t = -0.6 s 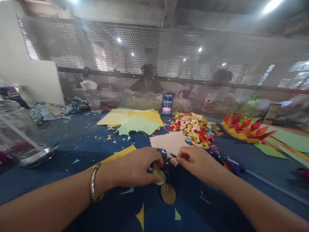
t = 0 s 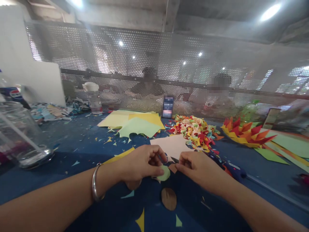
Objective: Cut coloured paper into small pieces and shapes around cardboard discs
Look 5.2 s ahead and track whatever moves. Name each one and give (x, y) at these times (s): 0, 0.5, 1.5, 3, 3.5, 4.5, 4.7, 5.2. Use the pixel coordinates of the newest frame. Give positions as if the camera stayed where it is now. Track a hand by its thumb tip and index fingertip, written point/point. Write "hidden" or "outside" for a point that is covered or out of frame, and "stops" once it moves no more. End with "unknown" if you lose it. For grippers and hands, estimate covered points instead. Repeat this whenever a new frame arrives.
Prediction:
small light green paper circle: (163, 173) (167, 160) (168, 164) (165, 159) (167, 160) (170, 163) (172, 163) (167, 154)
left hand: (164, 174)/(165, 163) (173, 161)/(168, 158) (174, 163)/(169, 158) (171, 166)/(167, 144) (173, 164)/(167, 150) (172, 165)/(171, 156) (173, 164)/(174, 163) (170, 156)/(164, 155)
right hand: (178, 164)/(184, 170) (177, 167)/(172, 167) (175, 166)/(172, 170) (172, 164)/(176, 167) (172, 164)/(176, 169) (177, 168)/(180, 172) (177, 169)/(182, 173) (180, 160)/(179, 161)

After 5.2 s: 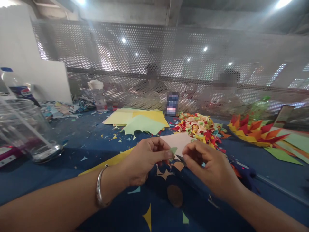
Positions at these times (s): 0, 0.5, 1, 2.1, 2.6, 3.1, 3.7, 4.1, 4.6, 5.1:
small light green paper circle: (173, 152) (172, 154) (176, 160) (175, 163) (174, 164) (176, 165) (182, 152) (180, 154) (180, 157) (178, 155)
small folded pink paper piece: (179, 166) hidden hidden hidden hidden hidden (178, 165) (175, 157) (180, 162) (178, 160)
left hand: (176, 154)/(170, 152) (179, 156)/(176, 159) (180, 166)/(182, 173) (174, 173)/(179, 175) (179, 171)/(177, 174) (176, 172)/(176, 178) (177, 169)/(179, 168) (172, 158)/(176, 159) (181, 159)/(173, 153) (178, 157)/(170, 150)
right hand: (186, 158)/(185, 159) (182, 165)/(179, 166) (182, 164)/(182, 168) (180, 165)/(178, 166) (180, 164)/(181, 167) (178, 164)/(181, 168) (186, 150)/(190, 156) (185, 153)/(188, 158) (185, 158)/(187, 162) (183, 158)/(182, 160)

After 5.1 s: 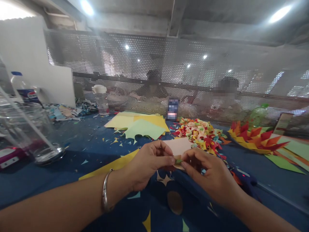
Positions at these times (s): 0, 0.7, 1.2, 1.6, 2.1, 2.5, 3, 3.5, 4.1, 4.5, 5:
small folded pink paper piece: (178, 165) (177, 164) (178, 167) (178, 167) (178, 168) (178, 168) (177, 167) (178, 166) (178, 167) (177, 162) (176, 158)
left hand: (179, 162)/(171, 155) (181, 161)/(172, 156) (177, 165)/(177, 162) (179, 164)/(179, 161) (176, 166)/(178, 163) (175, 160)/(174, 158) (178, 159)/(178, 158) (181, 160)/(179, 161) (179, 157)/(176, 157) (184, 164)/(174, 151) (177, 164)/(171, 152)
right hand: (184, 164)/(183, 165) (182, 164)/(180, 166) (183, 165)/(181, 166) (183, 164)/(183, 165) (182, 165)/(181, 160) (180, 166)/(179, 160) (180, 162)/(181, 162) (180, 160)/(185, 161) (179, 161)/(183, 167) stops

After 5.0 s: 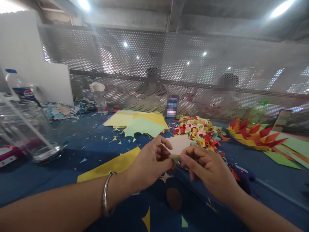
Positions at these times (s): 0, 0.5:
left hand: (176, 161)/(170, 149) (178, 163)/(179, 161)

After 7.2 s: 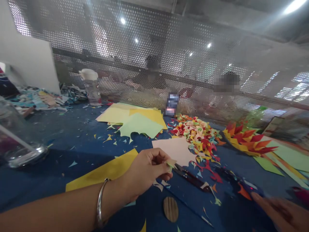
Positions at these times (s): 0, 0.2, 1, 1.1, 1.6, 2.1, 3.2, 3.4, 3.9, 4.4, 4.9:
small light green paper circle: (171, 164) (172, 166) (172, 169) (171, 170) (175, 169) (171, 170) (174, 169) (173, 171) (174, 167) (175, 170) (176, 171)
small folded pink paper piece: (173, 162) (174, 165) (174, 167) (174, 166) (177, 173) (174, 169) (175, 167) (174, 168) (175, 166) (176, 168) (178, 170)
left hand: (175, 165)/(171, 166) (176, 170)/(172, 169) (171, 174)/(173, 172) (174, 174)/(173, 172) (178, 179)/(175, 173) (176, 171)/(172, 172) (177, 167)/(177, 164) (177, 168)/(176, 163) (176, 165)/(174, 165) (176, 166)/(176, 166) (178, 169)/(179, 168)

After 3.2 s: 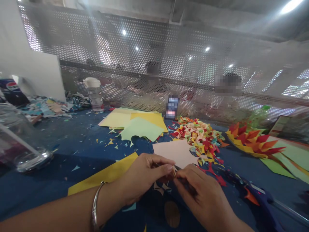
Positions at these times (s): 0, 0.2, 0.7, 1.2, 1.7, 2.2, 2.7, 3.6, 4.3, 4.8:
small light green paper circle: (174, 172) (173, 174) (173, 170) (174, 173) (176, 174) (176, 175) (176, 176) (177, 177) (177, 177) (176, 180)
small folded pink paper piece: (175, 170) (174, 171) (175, 169) (176, 171) (177, 173) (177, 174) (178, 176) (177, 176) (174, 176) (174, 179)
left hand: (176, 170)/(177, 167) (177, 171)/(176, 166) (175, 168)/(174, 168) (175, 169)/(176, 169) (177, 172)/(178, 170) (177, 172)/(179, 171) (178, 176)/(177, 172) (179, 177)/(177, 174) (181, 189)/(177, 170) (179, 193)/(177, 170)
right hand: (179, 181)/(175, 185) (177, 181)/(175, 184) (182, 175)/(181, 182) (181, 175)/(181, 182) (182, 175)/(182, 183) (182, 176)/(182, 183) (182, 176)/(182, 185) (183, 180)/(182, 184) (182, 183)/(179, 183) (182, 182)/(181, 185)

